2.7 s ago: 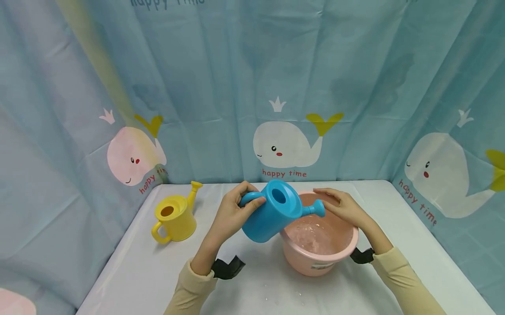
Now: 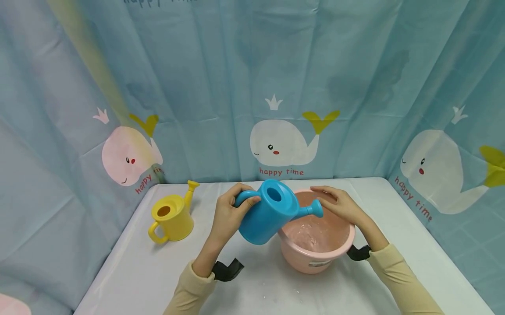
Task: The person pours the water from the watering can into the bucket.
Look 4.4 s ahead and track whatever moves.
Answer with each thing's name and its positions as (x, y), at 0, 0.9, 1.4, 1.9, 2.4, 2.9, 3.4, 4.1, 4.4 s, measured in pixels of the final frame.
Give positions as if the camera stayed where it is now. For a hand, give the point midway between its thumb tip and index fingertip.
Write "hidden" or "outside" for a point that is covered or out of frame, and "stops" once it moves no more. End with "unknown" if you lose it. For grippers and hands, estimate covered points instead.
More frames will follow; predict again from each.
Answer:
left hand: (252, 197) (254, 195) (256, 195) (257, 195) (257, 194) (259, 193) stops

